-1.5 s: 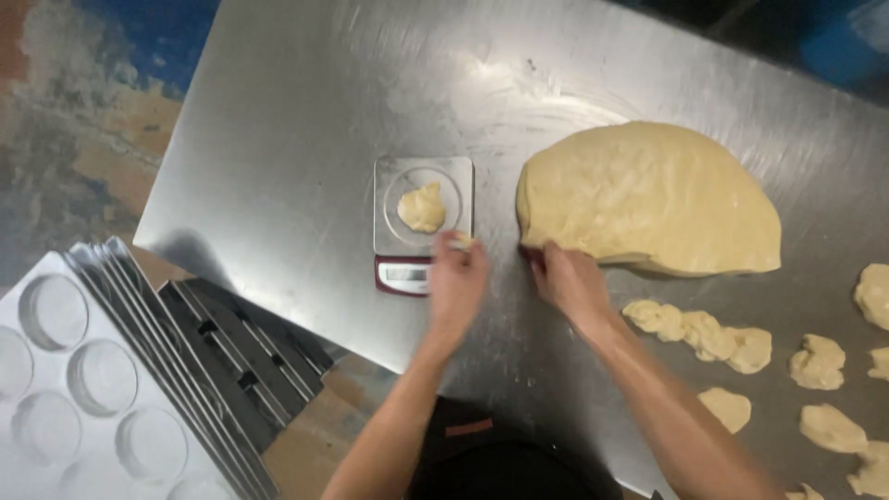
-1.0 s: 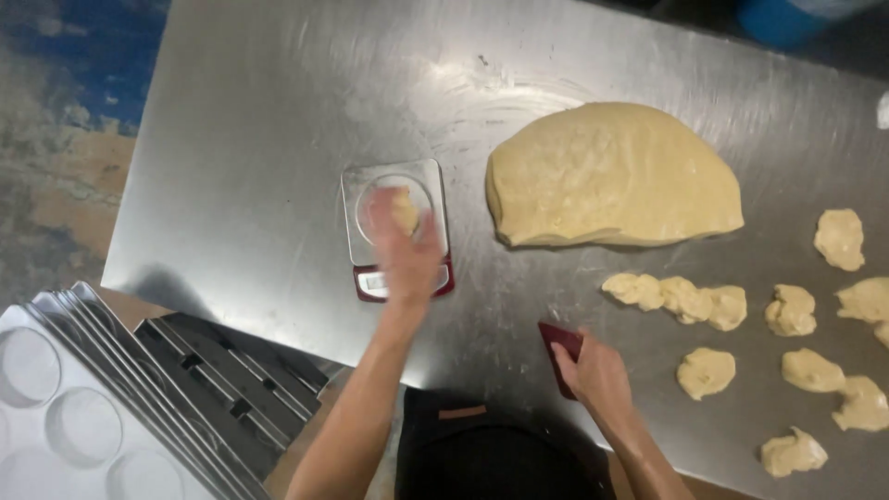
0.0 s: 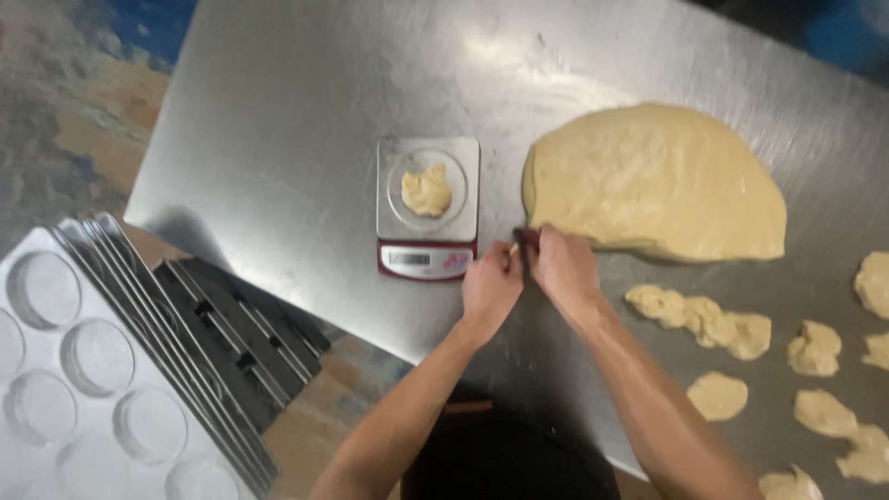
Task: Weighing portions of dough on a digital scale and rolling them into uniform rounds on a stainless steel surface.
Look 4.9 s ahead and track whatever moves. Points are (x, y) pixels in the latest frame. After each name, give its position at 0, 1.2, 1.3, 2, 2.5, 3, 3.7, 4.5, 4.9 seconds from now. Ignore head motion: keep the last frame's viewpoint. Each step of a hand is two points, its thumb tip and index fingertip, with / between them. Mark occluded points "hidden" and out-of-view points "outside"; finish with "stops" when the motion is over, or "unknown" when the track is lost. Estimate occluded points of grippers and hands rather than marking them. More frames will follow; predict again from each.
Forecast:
dark red dough scraper: (526, 243) (534, 259) (530, 257) (446, 202) (523, 144) (524, 155) stops
small dough portion: (426, 192) (426, 192) (426, 192) (413, 169) (454, 173) (566, 348) (632, 381) stops
small dough portion: (789, 486) (789, 486) (789, 486) (789, 486) (789, 486) (811, 490) outside outside outside
small dough portion: (865, 456) (865, 456) (865, 456) (865, 456) (865, 456) (865, 456) (865, 456) (854, 439) (883, 483)
left hand: (511, 248)/(501, 240) (517, 257)/(516, 254) (510, 261)/(512, 261) (414, 166)/(412, 163) (443, 205)/(449, 169) (572, 385)/(575, 339) (730, 460)/(724, 424) (839, 456)/(853, 439) outside
right hand: (530, 246)/(543, 244) (532, 254)/(545, 249) (522, 254)/(534, 247) (458, 210)/(461, 205) (538, 141)/(571, 136) (795, 477)/(808, 472) outside outside outside

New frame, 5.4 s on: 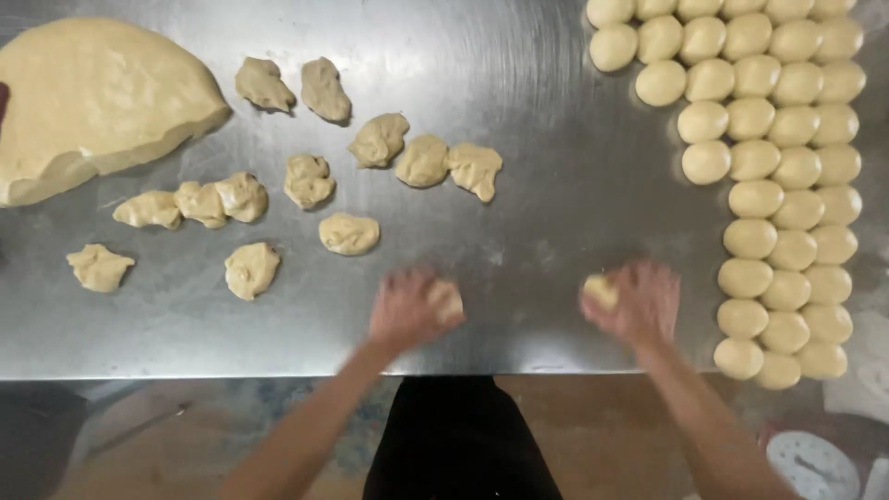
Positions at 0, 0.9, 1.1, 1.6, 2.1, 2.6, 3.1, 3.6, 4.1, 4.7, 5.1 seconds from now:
small dough portion: (440, 300) (491, 257) (439, 290) (463, 258) (487, 282) (462, 284) (466, 253) (502, 293) (486, 277) (590, 168) (618, 105)
small dough portion: (606, 292) (572, 250) (595, 284) (594, 261) (566, 280) (593, 290) (592, 261) (573, 294) (592, 285) (664, 136) (664, 136)
left hand: (466, 300)/(452, 267) (514, 271)/(510, 243) (458, 306)/(456, 276) (488, 268)/(478, 235) (499, 291)/(501, 266) (472, 297)/(472, 278) (497, 258)/(487, 236) (516, 298)/(516, 275) (496, 309)/(496, 256) (582, 207)/(595, 175) (612, 136)/(626, 98)
right hand: (566, 288)/(596, 275) (550, 236)/(572, 227) (561, 286)/(570, 278) (573, 244)/(594, 230) (535, 278)/(548, 262) (573, 277)/(583, 266) (565, 271)/(582, 257) (549, 289)/(564, 268) (578, 287)/(585, 260) (629, 166)/(684, 131) (629, 252)/(652, 227)

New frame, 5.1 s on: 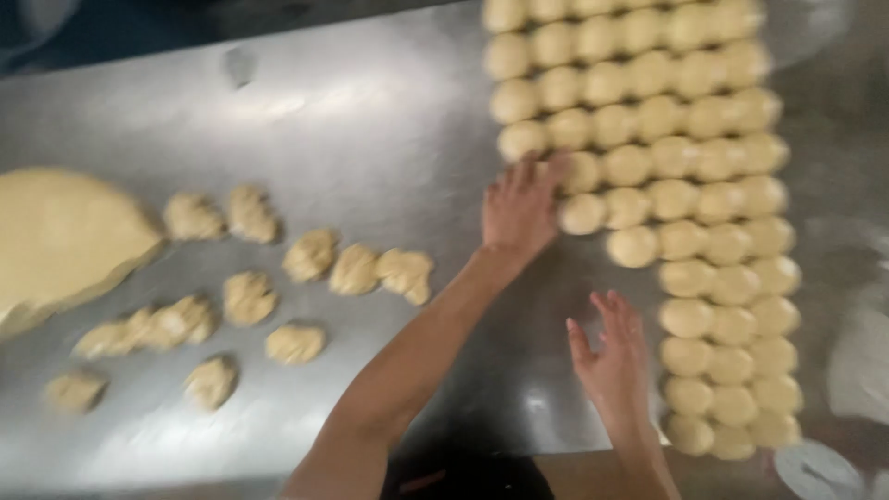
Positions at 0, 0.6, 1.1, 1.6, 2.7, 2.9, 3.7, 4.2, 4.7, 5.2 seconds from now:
small dough portion: (354, 269) (340, 311) (398, 389) (385, 355) (438, 325) (435, 381) (429, 387) (459, 345) (460, 369) (435, 355)
small dough portion: (406, 274) (420, 299) (512, 382) (531, 313) (562, 318) (567, 384) (569, 377) (556, 339) (558, 362) (587, 352)
left hand: (538, 205)/(544, 168) (346, 311)/(348, 287) (427, 395)/(427, 361) (430, 351)/(416, 324) (466, 318)/(452, 294) (469, 346)/(462, 315) (451, 370)/(448, 342) (484, 346)/(478, 318) (478, 372)/(481, 339) (455, 354)/(443, 332)
right hand: (568, 323)/(590, 294) (437, 303)/(440, 280) (497, 377)/(509, 353) (513, 325)/(535, 302) (543, 303)/(559, 295) (531, 314)/(542, 302) (542, 365)/(557, 348) (537, 322)/(551, 307) (534, 353)/(546, 328) (557, 357)/(573, 341)

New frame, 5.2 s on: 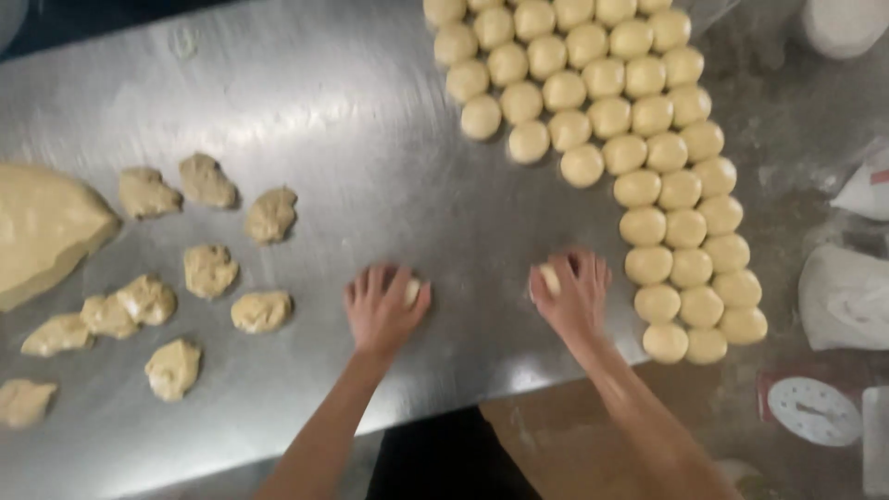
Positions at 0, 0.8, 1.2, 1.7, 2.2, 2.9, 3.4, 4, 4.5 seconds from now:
small dough portion: (406, 292) (446, 242) (472, 130) (446, 140) stops
small dough portion: (551, 281) (551, 157) (525, 157) stops
small dough portion: (261, 311) (261, 311) (261, 311) (257, 278) (337, 304) (334, 339) (359, 281) (372, 321) (379, 281)
small dough portion: (271, 214) (271, 214) (271, 214) (258, 193) (500, 271) (522, 292) (496, 254) (522, 300) (532, 268)
left hand: (428, 299)/(415, 278) (452, 271)/(454, 240) (494, 171)/(499, 130) (290, 280)/(264, 262) (373, 317)/(345, 277) (368, 332)/(351, 302) (392, 278)/(373, 257) (397, 326)/(389, 297) (411, 281)/(392, 260)
right hand: (525, 293)/(540, 277) (529, 177)/(558, 140) (542, 224)/(567, 184) (268, 222)/(253, 172) (483, 272)/(495, 246) (494, 290)/(511, 266) (468, 249)/(489, 231) (496, 308)/(511, 287) (509, 271)/(530, 256)

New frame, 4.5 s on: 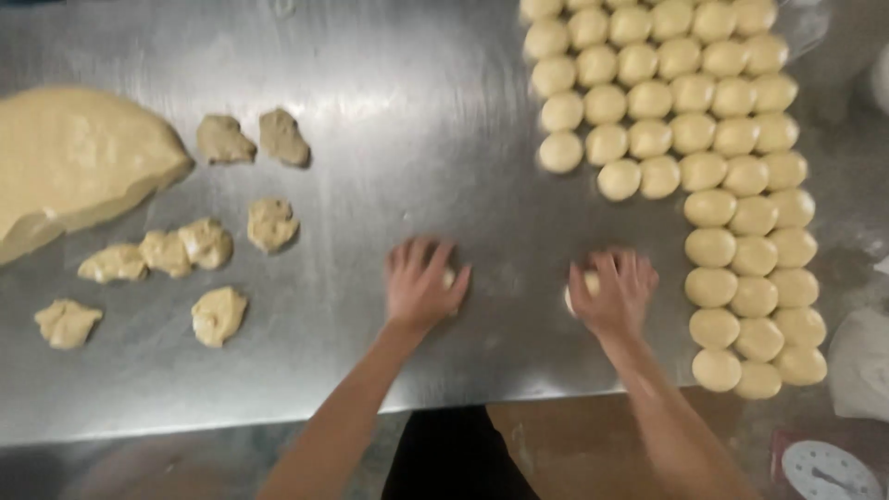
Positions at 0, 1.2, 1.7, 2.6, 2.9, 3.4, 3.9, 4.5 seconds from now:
small dough portion: (439, 279) (455, 271) (477, 296) (452, 306) (452, 306) (473, 301) (673, 222) (656, 218)
small dough portion: (589, 287) (572, 274) (554, 297) (570, 195) stops
small dough portion: (218, 315) (218, 315) (218, 315) (218, 315) (218, 315) (218, 315) (218, 315) (166, 309)
left hand: (470, 284)/(454, 261) (486, 259)/(475, 243) (494, 299)/(494, 279) (370, 326)/(352, 301) (369, 321)/(351, 296) (365, 322)/(348, 297) (369, 322)/(353, 295) (235, 306)/(202, 284)
right hand: (565, 287)/(587, 276) (549, 264)/(564, 255) (527, 291)/(536, 268) (556, 199)/(581, 174) (541, 210)/(572, 164) (470, 312)/(479, 286) (662, 220)/(705, 207) (267, 256)/(261, 198)

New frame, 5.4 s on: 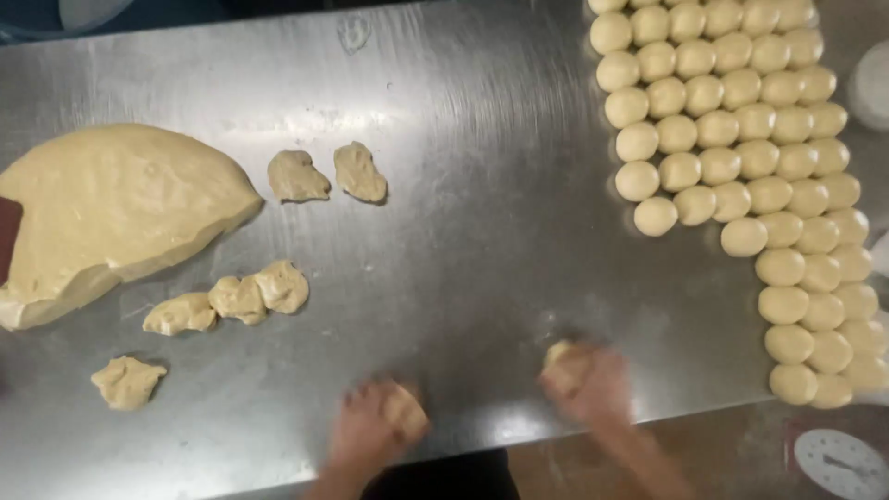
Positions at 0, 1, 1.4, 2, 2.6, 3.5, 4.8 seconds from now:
small dough portion: (399, 411) (466, 334) (465, 349) (433, 300) (455, 334) (432, 304) (432, 304)
small dough portion: (565, 367) (542, 319) (547, 323) (571, 314) (560, 325) (555, 303) (555, 303)
left hand: (442, 362)/(434, 324) (479, 335)/(475, 306) (481, 342)/(483, 313) (463, 305)/(446, 276) (472, 346)/(475, 318) (359, 285)/(337, 261) (546, 314)/(544, 228)
right hand: (538, 320)/(564, 295) (511, 321)/(527, 309) (511, 331)/(521, 322) (560, 292)/(581, 284) (534, 326)/(545, 322) (464, 194)/(480, 148) (539, 322)/(569, 224)

